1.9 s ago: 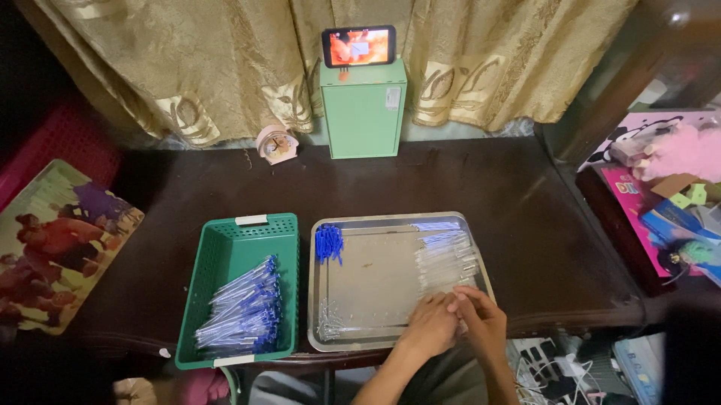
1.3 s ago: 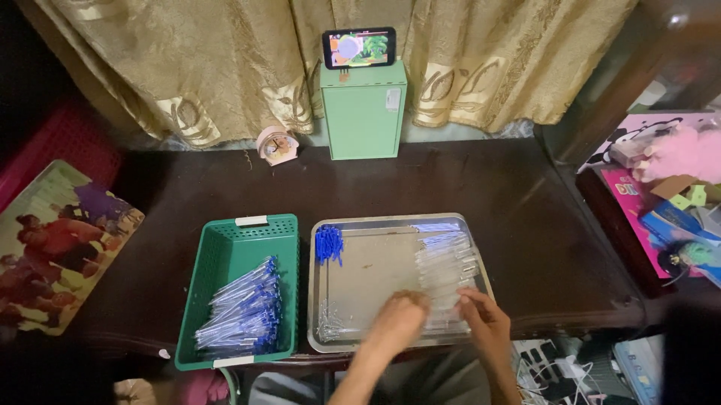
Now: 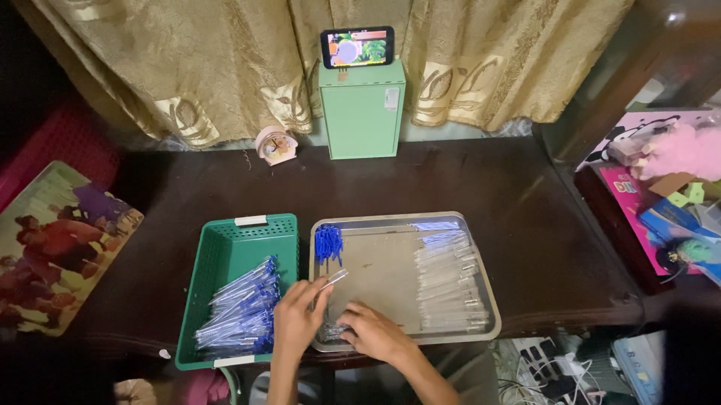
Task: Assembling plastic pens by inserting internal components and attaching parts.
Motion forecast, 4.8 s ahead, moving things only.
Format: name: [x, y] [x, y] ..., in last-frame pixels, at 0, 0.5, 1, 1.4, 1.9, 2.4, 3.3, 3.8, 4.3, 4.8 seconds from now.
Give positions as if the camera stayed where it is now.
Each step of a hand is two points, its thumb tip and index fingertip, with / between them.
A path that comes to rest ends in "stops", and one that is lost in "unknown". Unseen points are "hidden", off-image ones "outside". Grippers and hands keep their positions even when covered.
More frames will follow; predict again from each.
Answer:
clear plastic pen barrel: [331, 281] [335, 284] [334, 289] [334, 289] [338, 292] stops
small metal spring: hidden hidden hidden [348, 322] [364, 290] [358, 285] hidden hidden hidden hidden
left hand: [330, 290]/[327, 278] [334, 297]/[332, 281] [335, 298]/[335, 289] [334, 298]/[338, 283] [339, 301]/[343, 285] stops
right hand: [341, 336]/[338, 327] [340, 334]/[343, 331] [342, 338]/[344, 330] [347, 327]/[349, 326] [366, 298]/[363, 291] [370, 290]/[357, 281] [366, 291]/[356, 279] [411, 242]/[404, 234] [430, 231]/[428, 227] [432, 229]/[428, 230]

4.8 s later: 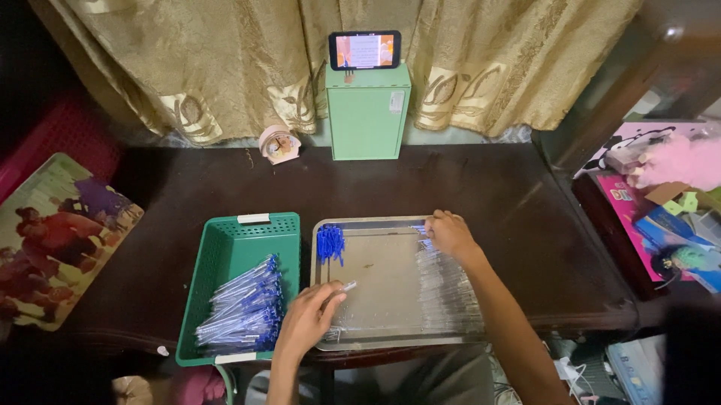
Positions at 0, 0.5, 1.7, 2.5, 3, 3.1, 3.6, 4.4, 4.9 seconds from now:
clear plastic pen barrel: [341, 289] [341, 289] [342, 289] [344, 292] [338, 290] [338, 289] [335, 288] [335, 279] [333, 274]
thin blue ink refill: hidden [420, 228] [364, 282] [369, 286] [344, 287] [344, 286] hidden hidden hidden
left hand: [342, 300]/[343, 289] [342, 300]/[343, 290] [343, 299]/[345, 288] [344, 301]/[346, 293] [340, 297]/[342, 289] [340, 296]/[342, 290] [338, 295]/[339, 290] [337, 287]/[336, 284] [333, 282]/[330, 283]
right hand: [432, 231]/[428, 232] [436, 235]/[425, 234] [370, 286]/[356, 283] [361, 294]/[348, 276] [359, 283]/[350, 274] [361, 279]/[352, 270] [353, 256]/[351, 245] [346, 252]/[340, 249] [346, 247]/[335, 244]

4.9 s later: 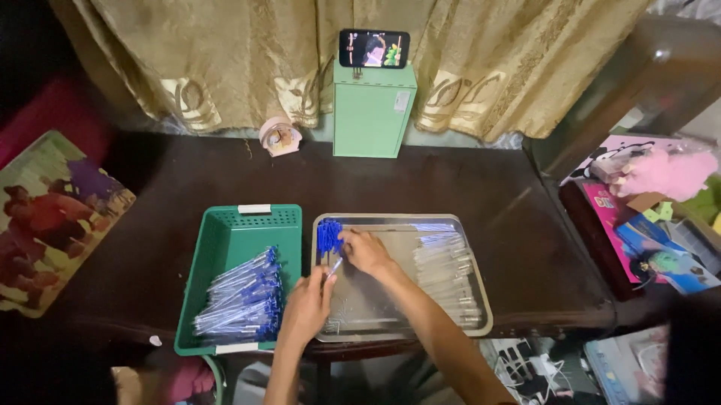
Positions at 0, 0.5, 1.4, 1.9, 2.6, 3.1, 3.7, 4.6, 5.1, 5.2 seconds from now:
clear plastic pen barrel: [332, 271] [333, 269] [335, 272] [337, 272] [339, 278] [340, 287] [341, 290] [338, 291] [264, 287] hidden
blue plastic pen top: hidden [339, 237] [357, 256] [356, 261] [352, 270] [350, 280] [349, 284] [349, 285] [278, 280] hidden
left hand: [332, 280]/[330, 280] [333, 279]/[331, 278] [336, 282]/[335, 281] [335, 282]/[338, 274] [340, 287]/[344, 271] [340, 295]/[339, 288] [340, 297]/[341, 294] [340, 296]/[342, 293] [265, 296]/[268, 283] [247, 303]/[249, 289]
right hand: [346, 245]/[336, 241] [342, 246]/[336, 245] [365, 255]/[359, 254] [367, 259]/[360, 257] [361, 271]/[350, 257] [358, 279]/[346, 265] [359, 288]/[347, 272] [365, 285]/[356, 265] [401, 285]/[392, 273] [401, 286]/[392, 275]

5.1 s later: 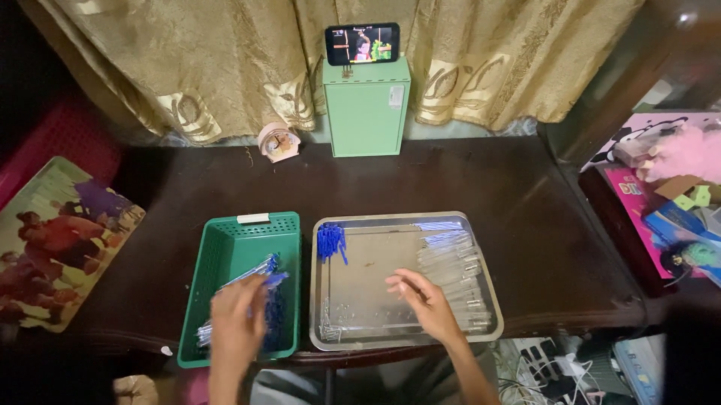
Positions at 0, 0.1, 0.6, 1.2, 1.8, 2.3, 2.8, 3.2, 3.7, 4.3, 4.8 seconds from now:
left hand: [265, 294]/[267, 281] [246, 301]/[248, 286] [227, 319]/[243, 299] [229, 329]/[250, 300] [373, 315]/[393, 302] [461, 307]/[457, 295] [461, 311]/[454, 310] [460, 311]/[457, 311] [445, 314]/[448, 304] [340, 284]/[342, 274] [335, 286]/[337, 275]
right hand: [402, 286]/[392, 273] [401, 286]/[392, 274] [399, 293]/[390, 286] [406, 295]/[397, 290] [436, 286]/[425, 288] [448, 290]/[441, 281] [444, 293]/[435, 286] [445, 293]/[436, 289] [447, 290]/[439, 283] [371, 310]/[366, 302] [344, 328]/[342, 310]

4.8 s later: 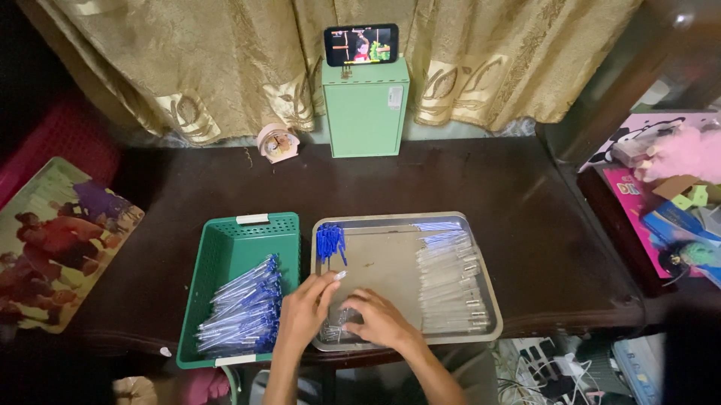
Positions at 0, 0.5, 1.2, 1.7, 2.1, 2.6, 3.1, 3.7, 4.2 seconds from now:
small metal spring: hidden hidden hidden hidden hidden hidden hidden [357, 301] [359, 283]
left hand: [335, 287]/[337, 276] [335, 287]/[336, 278] [336, 287]/[336, 277] [335, 287]/[337, 276] [335, 287]/[335, 276] [335, 288]/[335, 277] [335, 288]/[336, 278] [337, 292]/[343, 282] [345, 296]/[349, 287]
right hand: [344, 329]/[342, 311] [355, 315]/[344, 314] [357, 322]/[354, 321] [352, 312]/[356, 315] [350, 318]/[354, 318] [359, 327]/[360, 332] [366, 326]/[365, 333] [364, 302]/[355, 304] [361, 285]/[356, 283]

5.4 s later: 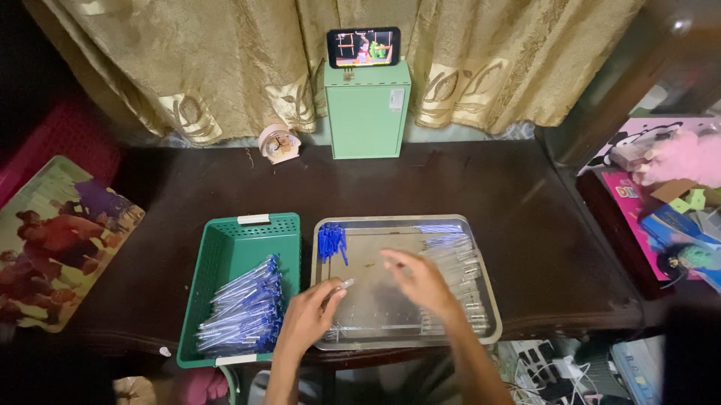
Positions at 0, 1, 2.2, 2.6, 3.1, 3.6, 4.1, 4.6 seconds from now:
thin blue ink refill: hidden hidden [382, 267] [376, 273] [371, 273] [353, 281] stops
right hand: [386, 268]/[380, 252] [436, 231]/[432, 234] [379, 272]/[375, 272] [373, 277]/[370, 278] [369, 277]/[363, 271] [365, 264]/[361, 264] [347, 252]/[349, 260] [348, 257]/[352, 263]

